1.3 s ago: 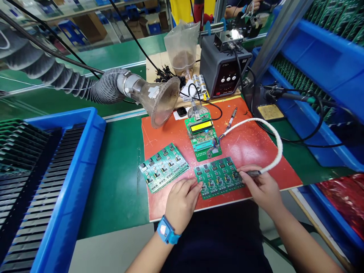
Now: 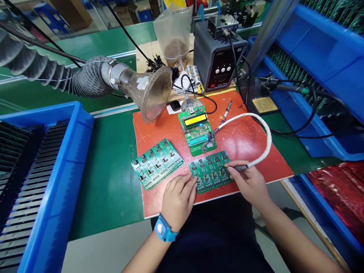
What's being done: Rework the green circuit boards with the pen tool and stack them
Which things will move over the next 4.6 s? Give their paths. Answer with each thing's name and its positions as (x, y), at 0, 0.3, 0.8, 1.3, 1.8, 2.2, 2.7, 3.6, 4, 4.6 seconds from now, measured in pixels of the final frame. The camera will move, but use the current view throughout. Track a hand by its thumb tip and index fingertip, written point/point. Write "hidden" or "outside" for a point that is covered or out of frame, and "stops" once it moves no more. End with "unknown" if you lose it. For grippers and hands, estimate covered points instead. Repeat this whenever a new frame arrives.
pen probe tool with white cable: (241, 168) (237, 168) (238, 168) (238, 168) (238, 168) (238, 168) (238, 168) (238, 168) (236, 170) (231, 172)
left hand: (194, 186)/(198, 178) (194, 186)/(197, 178) (194, 185)/(197, 178) (194, 185)/(197, 177) (200, 188)/(202, 174) (200, 187)/(204, 174) (200, 187)/(203, 174) (204, 191)/(196, 176) stops
right hand: (230, 168)/(228, 166) (227, 169)/(225, 166) (229, 168)/(226, 167) (229, 168)/(226, 167) (228, 167)/(226, 167) (228, 168)/(226, 167) (228, 168)/(226, 167) (228, 168)/(227, 167) (225, 170)/(224, 169) (220, 173)/(218, 170)

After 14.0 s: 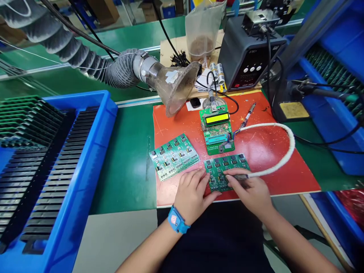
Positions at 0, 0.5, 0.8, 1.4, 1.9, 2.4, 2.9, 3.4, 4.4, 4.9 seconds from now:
pen probe tool with white cable: (241, 177) (240, 177) (240, 177) (241, 178) (241, 178) (240, 178) (241, 178) (241, 178) (230, 179) (228, 179)
right hand: (229, 176)/(227, 175) (229, 176)/(227, 175) (230, 176)/(227, 175) (231, 176)/(227, 175) (231, 175)/(227, 175) (231, 176)/(228, 175) (231, 176)/(228, 175) (231, 176)/(228, 175) (220, 177)/(217, 175) (220, 177)/(217, 176)

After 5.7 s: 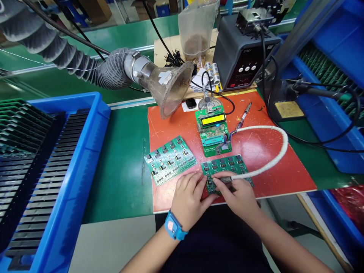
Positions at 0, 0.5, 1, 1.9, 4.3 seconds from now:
green circuit board panel: (226, 174) (226, 174) (226, 174) (226, 175) (172, 157)
pen probe tool with white cable: (225, 180) (226, 180) (226, 179) (225, 180) (302, 189)
left hand: (216, 193)/(209, 177) (216, 194)/(209, 177) (216, 194)/(208, 177) (216, 193)/(208, 177) (172, 160)/(166, 147)
right hand: (216, 179)/(214, 178) (217, 179)/(214, 179) (216, 179)/(214, 179) (216, 178)/(214, 179) (211, 184)/(206, 175)

